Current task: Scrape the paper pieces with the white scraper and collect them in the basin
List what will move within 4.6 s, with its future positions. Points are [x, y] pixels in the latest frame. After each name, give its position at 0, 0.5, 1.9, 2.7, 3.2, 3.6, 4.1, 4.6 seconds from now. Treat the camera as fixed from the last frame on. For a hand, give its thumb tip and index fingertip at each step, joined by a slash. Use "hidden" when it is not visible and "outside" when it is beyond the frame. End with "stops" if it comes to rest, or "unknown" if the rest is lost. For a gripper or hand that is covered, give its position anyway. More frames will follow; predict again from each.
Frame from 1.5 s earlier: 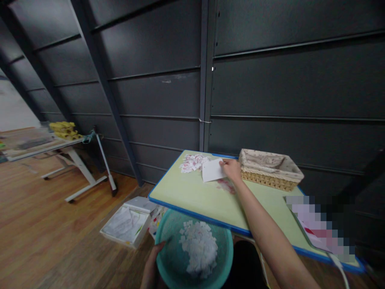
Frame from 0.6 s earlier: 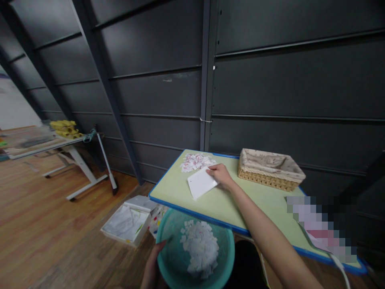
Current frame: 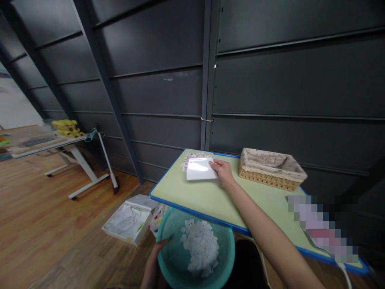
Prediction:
white plastic scraper: [201, 169] [208, 163] [203, 165] [201, 168] [210, 160] stops
right hand: [209, 163]/[208, 164] [216, 161]/[216, 158] [211, 163]/[209, 160] [210, 164]/[207, 161] [219, 158]/[219, 155] [221, 159]/[221, 156] stops

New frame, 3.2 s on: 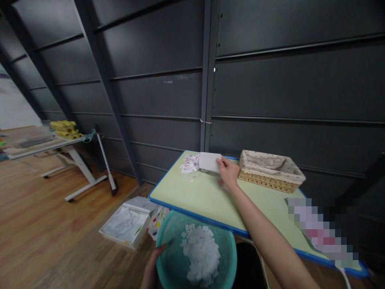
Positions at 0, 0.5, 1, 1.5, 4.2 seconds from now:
white plastic scraper: [209, 162] [211, 163] [212, 164] [212, 164] [201, 169]
right hand: [218, 160]/[218, 157] [220, 161]/[220, 158] [221, 160]/[221, 157] [222, 160]/[221, 157] [209, 165]/[208, 162]

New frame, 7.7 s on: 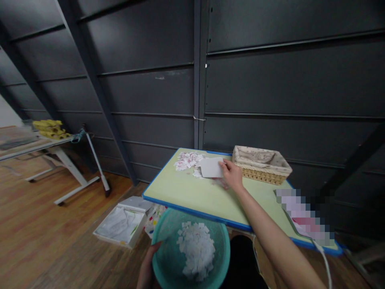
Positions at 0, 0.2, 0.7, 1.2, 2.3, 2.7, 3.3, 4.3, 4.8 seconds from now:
teal plastic basin: [191, 250] [192, 252] [194, 256] stops

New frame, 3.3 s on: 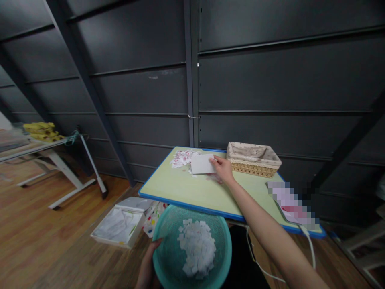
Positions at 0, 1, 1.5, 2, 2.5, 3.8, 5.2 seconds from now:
white plastic scraper: [203, 164] [203, 168] [204, 165] [203, 167] [203, 168] [199, 172] [196, 185]
right hand: [211, 159]/[210, 156] [210, 160]/[209, 158] [213, 159]/[211, 156] [210, 160]/[210, 158] [211, 160]/[209, 159] [207, 163]/[206, 162] [202, 175]/[199, 173]

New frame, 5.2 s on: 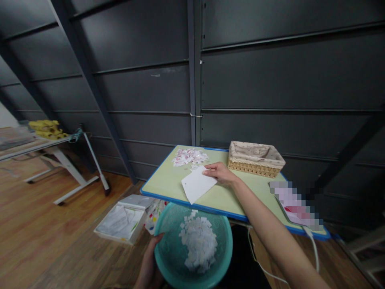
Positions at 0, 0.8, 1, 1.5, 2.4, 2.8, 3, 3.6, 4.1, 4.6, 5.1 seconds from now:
white plastic scraper: [198, 184] [201, 175] [198, 183] [211, 159] [207, 161] [205, 163] [205, 164] [205, 166] [209, 169] [215, 166] [208, 164]
right hand: [204, 173]/[200, 172] [207, 166]/[206, 166] [204, 174]/[202, 174] [220, 154]/[220, 153] [214, 157]/[215, 155] [213, 158]/[213, 156] [213, 158]/[213, 157] [213, 160]/[213, 157] [216, 160]/[215, 159] [222, 158]/[222, 157] [215, 159]/[215, 157]

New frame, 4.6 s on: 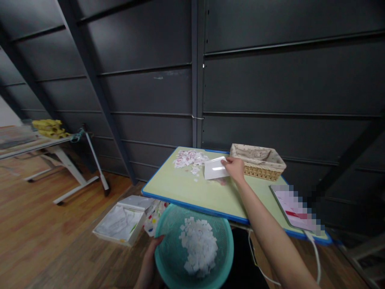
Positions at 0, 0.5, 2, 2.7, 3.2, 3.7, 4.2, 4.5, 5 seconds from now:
white plastic scraper: [215, 169] [208, 166] [204, 168] [199, 184] [206, 162] [204, 166] [202, 166] stops
right hand: [223, 160]/[223, 160] [216, 161]/[216, 159] [212, 162]/[212, 160] [205, 174]/[203, 175] [214, 159]/[215, 157] [210, 161]/[211, 159] stops

